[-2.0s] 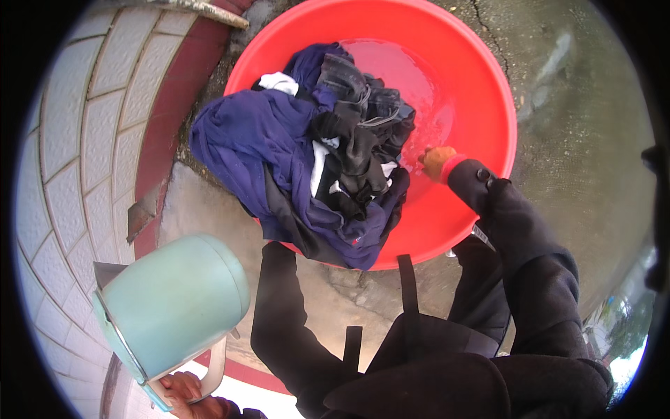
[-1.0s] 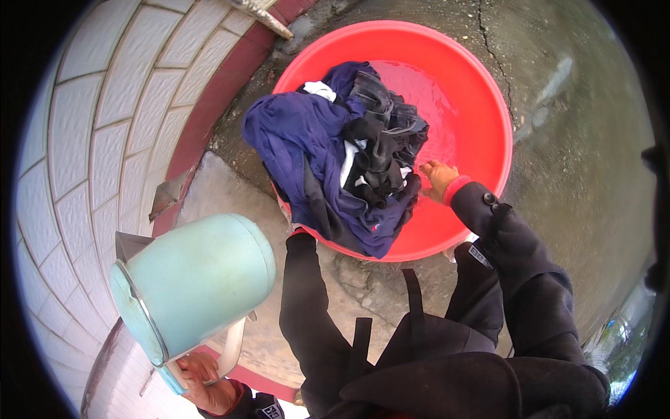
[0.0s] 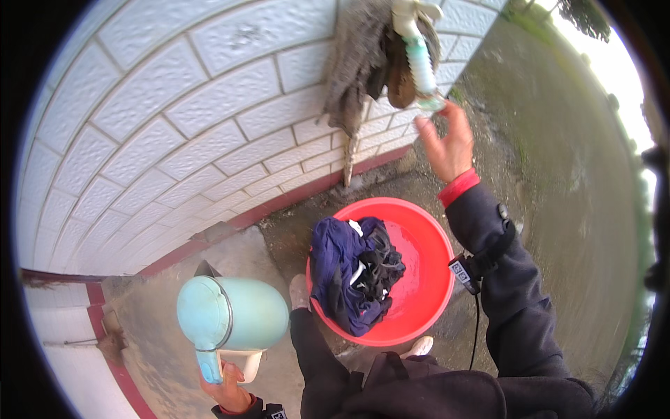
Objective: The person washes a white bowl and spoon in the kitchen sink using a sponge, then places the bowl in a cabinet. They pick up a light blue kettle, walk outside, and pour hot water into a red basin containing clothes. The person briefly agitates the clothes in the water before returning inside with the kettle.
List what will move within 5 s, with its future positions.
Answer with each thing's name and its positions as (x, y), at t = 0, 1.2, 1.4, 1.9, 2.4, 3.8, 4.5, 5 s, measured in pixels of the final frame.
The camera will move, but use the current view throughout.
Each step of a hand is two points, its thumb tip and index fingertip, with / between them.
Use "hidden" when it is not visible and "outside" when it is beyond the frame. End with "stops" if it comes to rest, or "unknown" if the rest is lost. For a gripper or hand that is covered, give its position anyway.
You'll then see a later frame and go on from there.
light blue kettle: (231, 314) (214, 330) (213, 332) (222, 334) (226, 301) hidden hidden hidden
left hand: (225, 363)/(223, 363) (204, 372)/(206, 376) (206, 372)/(207, 377) (221, 382)/(211, 378) (224, 342)/(216, 340) unknown
right hand: (421, 121)/(440, 108) (435, 1)/(421, 8) (436, 1)/(422, 8) (503, 38)/(497, 22) (414, 289)/(411, 286) (90, 372)/(91, 368) (60, 313)/(61, 312) (45, 260)/(45, 259)

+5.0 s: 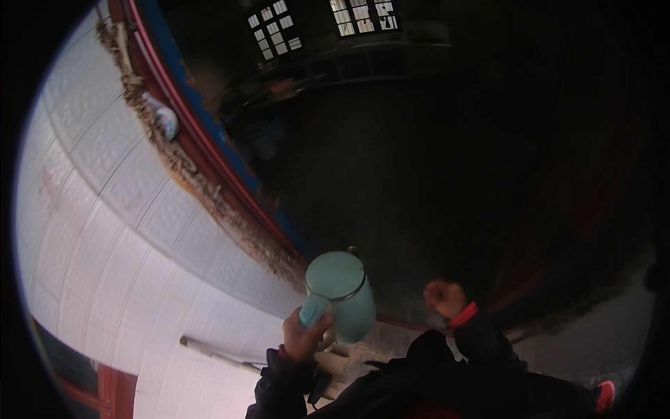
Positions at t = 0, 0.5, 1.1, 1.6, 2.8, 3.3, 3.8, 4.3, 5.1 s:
light blue kettle: (341, 295) (395, 184) (338, 130) (322, 104) (304, 86) (296, 91) (305, 70) (324, 60) (328, 51)
left hand: (330, 318)/(324, 314) (382, 188)/(377, 193) (330, 134)/(325, 135) (314, 103)/(308, 104) (299, 87)/(297, 88) (292, 91)/(290, 93) (301, 70)/(299, 72) (319, 59)/(318, 61) (325, 51)/(323, 51)
right hand: (426, 289)/(424, 286) (469, 174)/(466, 174) (455, 145)/(455, 150) (436, 111)/(437, 115) (389, 78)/(389, 80) (373, 74)/(373, 76) (374, 71)/(374, 74) (379, 59)/(380, 61) (373, 55)/(373, 57)

